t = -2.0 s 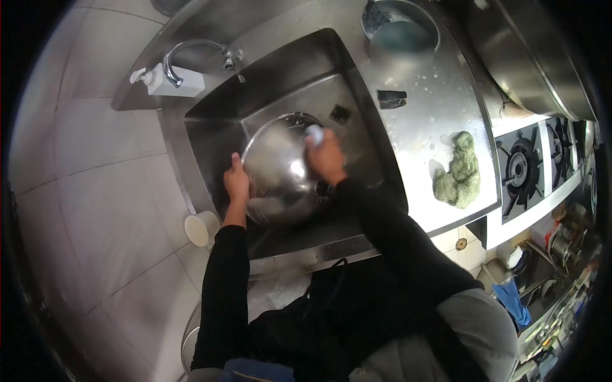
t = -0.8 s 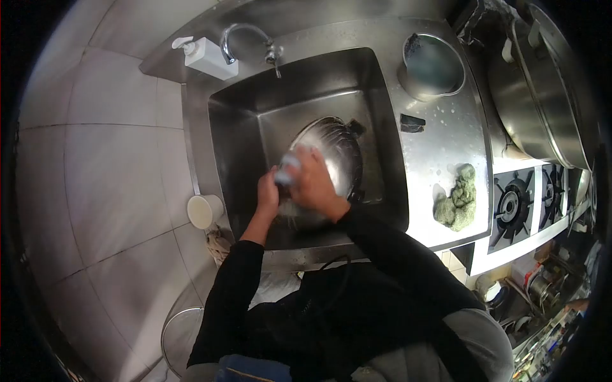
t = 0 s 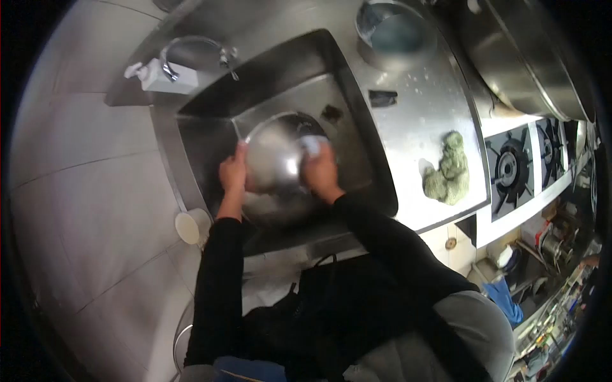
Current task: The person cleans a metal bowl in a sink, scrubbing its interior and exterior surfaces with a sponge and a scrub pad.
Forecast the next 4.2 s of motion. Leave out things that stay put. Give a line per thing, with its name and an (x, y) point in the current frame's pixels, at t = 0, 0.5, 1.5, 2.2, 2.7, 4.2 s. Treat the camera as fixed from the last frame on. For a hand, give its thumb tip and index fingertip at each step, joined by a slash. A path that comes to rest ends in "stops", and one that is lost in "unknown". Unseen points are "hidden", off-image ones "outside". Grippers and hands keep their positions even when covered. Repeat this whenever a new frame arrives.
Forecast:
domed steel lid with black knob: (284, 167) (297, 164) (295, 169) (283, 164) (276, 163) (279, 171)
light blue sponge: (313, 145) (266, 168) (328, 113) (293, 163) (321, 136) (323, 151)
left hand: (242, 142)/(243, 161) (238, 174)/(255, 187) (244, 198)/(259, 200) (238, 142)/(237, 159) (226, 140)/(232, 157) (226, 174)/(240, 184)
right hand: (306, 159)/(310, 149) (275, 171)/(276, 150) (320, 113)/(328, 111) (296, 158)/(304, 141) (307, 133)/(315, 133) (314, 157)/(332, 148)

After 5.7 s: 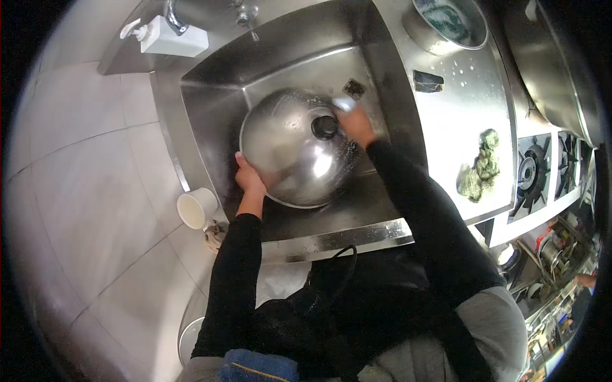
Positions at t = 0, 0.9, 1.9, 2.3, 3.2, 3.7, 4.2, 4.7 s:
domed steel lid with black knob: (297, 148) (297, 142) (320, 145) (327, 148) (319, 145) (307, 141) (321, 142) (326, 149)
light blue sponge: (344, 104) (300, 152) (367, 91) (351, 78) (351, 83) (348, 112) (316, 144) (365, 88)
left hand: (236, 151)/(251, 159) (238, 149)/(251, 154) (257, 143)/(271, 157) (268, 150)/(282, 162) (261, 162)/(273, 165) (257, 119)/(261, 137) (266, 131)/(269, 145) (270, 141)/(278, 152)
right hand: (330, 119)/(336, 111) (310, 142)/(293, 136) (350, 101)/(352, 95) (334, 94)/(343, 84) (343, 89)/(341, 82) (340, 127)/(345, 113) (325, 148)/(325, 126) (351, 103)/(353, 96)

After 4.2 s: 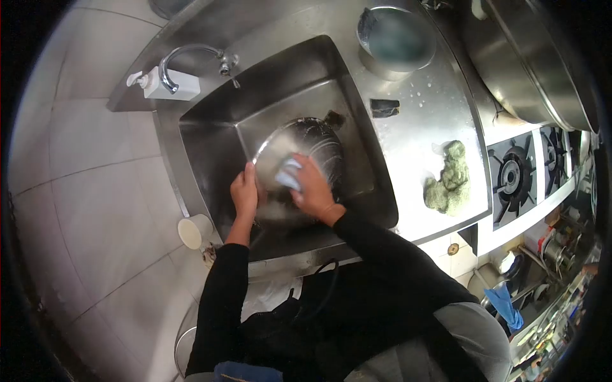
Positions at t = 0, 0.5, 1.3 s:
light blue sponge: (289, 174) (332, 121) (319, 121)
left hand: (249, 164)/(254, 177) (252, 173)/(261, 183) (234, 191)/(247, 191)
right hand: (297, 177)/(295, 159) (319, 135)/(322, 129) (307, 131)/(305, 122)

